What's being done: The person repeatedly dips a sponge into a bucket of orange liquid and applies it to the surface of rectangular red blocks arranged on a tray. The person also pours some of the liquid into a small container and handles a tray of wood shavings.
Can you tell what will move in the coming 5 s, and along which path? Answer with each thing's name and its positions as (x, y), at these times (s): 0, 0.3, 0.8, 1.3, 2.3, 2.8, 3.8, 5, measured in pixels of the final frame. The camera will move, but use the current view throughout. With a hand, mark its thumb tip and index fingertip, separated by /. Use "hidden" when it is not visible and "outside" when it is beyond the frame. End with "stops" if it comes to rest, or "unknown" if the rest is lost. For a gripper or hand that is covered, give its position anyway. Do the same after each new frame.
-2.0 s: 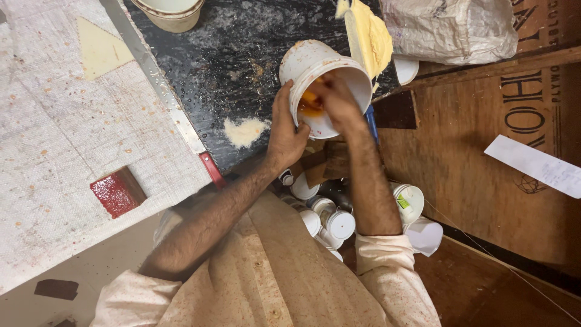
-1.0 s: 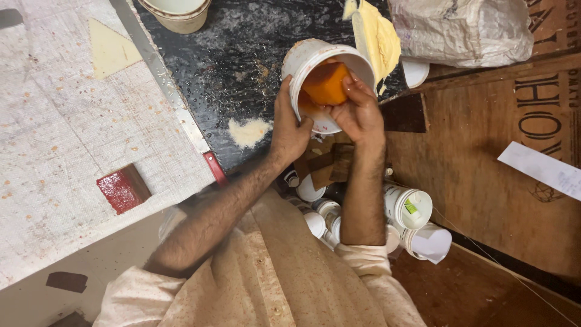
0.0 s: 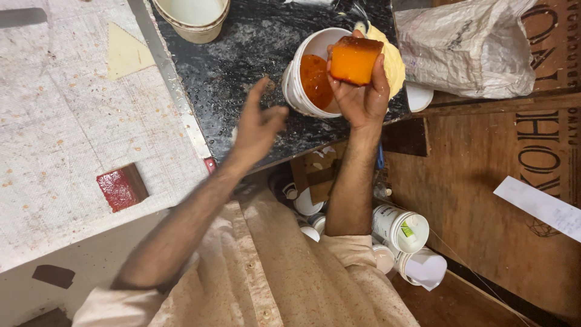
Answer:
red-topped sponge cake block: (355, 61) (349, 62) (336, 66) (341, 68) (255, 125) (247, 127) (257, 124) outside
left hand: (282, 111)/(263, 80) (104, 127)/(87, 103) (6, 189)/outside (23, 184)/(12, 180) (37, 185)/(20, 183) (34, 183)/(18, 183) (58, 184)/(42, 167) outside
right hand: (383, 59)/(356, 36) (382, 58)/(353, 34) (368, 50)/(344, 45) (371, 66)/(361, 54) (268, 119)/(296, 116) (253, 116)/(284, 101) (261, 116)/(296, 102) outside

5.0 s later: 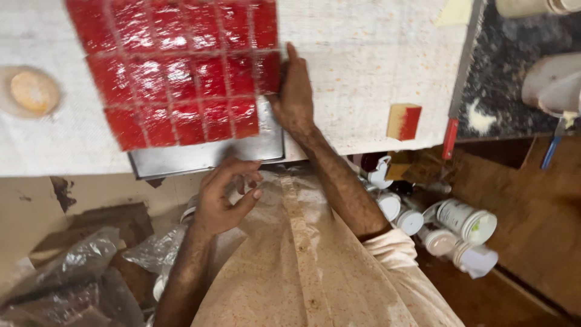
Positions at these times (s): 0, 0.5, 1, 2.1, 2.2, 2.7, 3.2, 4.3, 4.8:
white plastic bucket with handle: (554, 86) (554, 86) (550, 67) (438, 60) (431, 62) (426, 67) (423, 66) (421, 60) (430, 53)
red-topped sponge cake block: (269, 73) (257, 71) stops
red-topped sponge cake block: (404, 122) (397, 112) outside (431, 87) hidden hidden hidden hidden hidden
left hand: (260, 188)/(256, 164) (367, 192)/(377, 170) outside/(548, 71) (458, 110)/(465, 54) (449, 112)/(451, 58) (440, 113)/(439, 59) (435, 111)/(431, 60) (431, 108)/(422, 59) (437, 104)/(427, 59)
right hand: (259, 84)/(286, 43) (391, 127)/(426, 91) outside (440, 69)/(442, 56) (433, 85)/(438, 61) (426, 78)/(428, 62) (427, 68)/(431, 58) (414, 79)/(429, 49) (424, 61)/(425, 40)

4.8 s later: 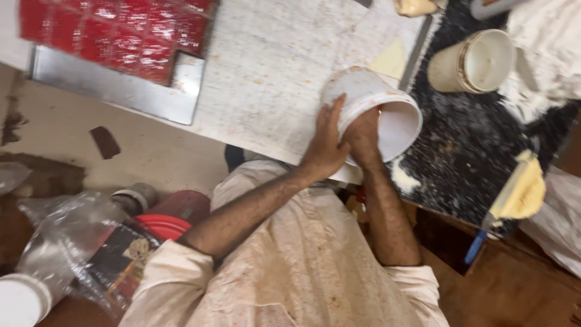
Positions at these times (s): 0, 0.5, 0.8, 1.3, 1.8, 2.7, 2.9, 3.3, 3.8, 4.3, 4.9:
white plastic bucket with handle: (372, 114) (362, 111) (358, 107) (361, 110) (362, 106) (365, 92) (369, 93) (373, 96) (372, 97) (368, 95) (362, 96)
red-topped sponge cake block: hidden (383, 115) (414, 117) (424, 122) (466, 116) (416, 115) (456, 168) (419, 185) (404, 174) (414, 176) (409, 173)
left hand: (344, 144)/(342, 96) (331, 135)/(320, 89) (331, 127)/(314, 82) (331, 130)/(317, 87) (331, 129)/(317, 87) (333, 113)/(321, 75) (333, 113)/(321, 75) (334, 115)/(326, 77) (336, 111)/(325, 74) (334, 108)/(323, 72) (329, 106)/(318, 73)
right hand: (346, 103)/(354, 87) (404, 109)/(384, 92) (436, 117)/(415, 84) (447, 128)/(430, 89) (504, 129)/(473, 83) (454, 117)/(427, 96) (468, 176)/(462, 153) (425, 181)/(429, 187) (417, 176)/(429, 183) (423, 178)/(432, 181) (403, 170)/(437, 179)

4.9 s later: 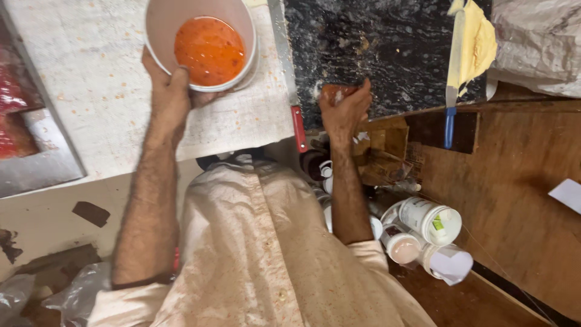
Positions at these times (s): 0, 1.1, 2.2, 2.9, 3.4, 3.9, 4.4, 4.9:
white plastic bucket with handle: (202, 41) (152, 27) (152, 27) (152, 27) (152, 27) (233, 19) (252, 14) (252, 14)
red-topped sponge cake block: (18, 91) (18, 91) (18, 91) (2, 160) (37, 152) stops
red-topped sponge cake block: (338, 94) (110, 134) outside outside outside stops
metal tray of red cake blocks: (25, 118) (25, 118) outside outside outside outside stops
left hand: (180, 72)/(147, 40) outside outside outside outside (170, 13)/outside outside outside
right hand: (327, 94)/(369, 85) (98, 147)/(113, 110) outside/(14, 20) outside outside (175, 21)/(196, 3) (191, 38)/(211, 16) (195, 91)/(218, 68)

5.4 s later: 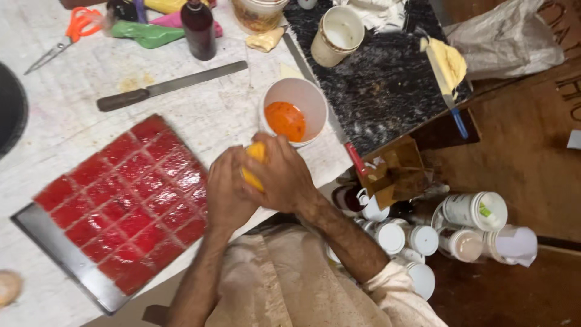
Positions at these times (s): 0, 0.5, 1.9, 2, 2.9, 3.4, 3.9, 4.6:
white plastic bucket with handle: (293, 112) (293, 112) (360, 41) (363, 36) (299, 81) (287, 91) (276, 100) (258, 72)
small clear plastic jar: (243, 174) (264, 163) (281, 138) (281, 137) (276, 136) (268, 144) (274, 145) (283, 147)
yellow jar lid: (255, 165) (333, 129) (344, 133) stops
left hand: (262, 179)/(242, 140) (288, 172)/(242, 148) (294, 157)/(260, 128) (293, 155)/(259, 127) (286, 152)/(254, 127) (287, 154)/(257, 127) (297, 149)/(263, 125) (297, 159)/(264, 131)
right hand: (239, 180)/(240, 140) (330, 128)/(339, 112) (357, 102)/(383, 95) (358, 104)/(384, 98) (311, 151)/(313, 137) (301, 151)/(309, 144) (295, 157)/(307, 152) (288, 78)/(299, 75)

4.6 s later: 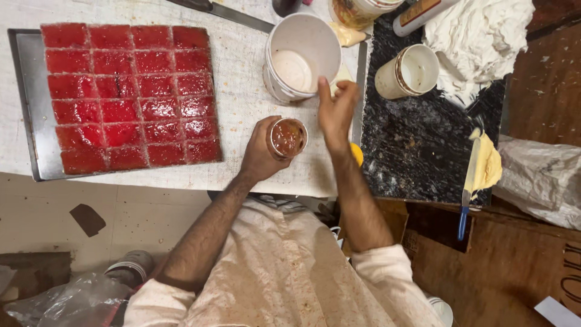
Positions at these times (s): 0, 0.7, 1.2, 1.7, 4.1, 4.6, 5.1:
yellow jar lid: (356, 154) (356, 154) (311, 138) (297, 130) hidden hidden hidden
left hand: (294, 157)/(277, 115) (301, 155)/(276, 117) (297, 156)/(283, 118) (297, 154)/(288, 126) unknown
right hand: (326, 78)/(337, 81) (312, 162)/(313, 146) (309, 145)/(317, 119) (274, 142)/(281, 123) (372, 191)/(380, 176) (410, 164)/(415, 162) (389, 208)/(402, 195)

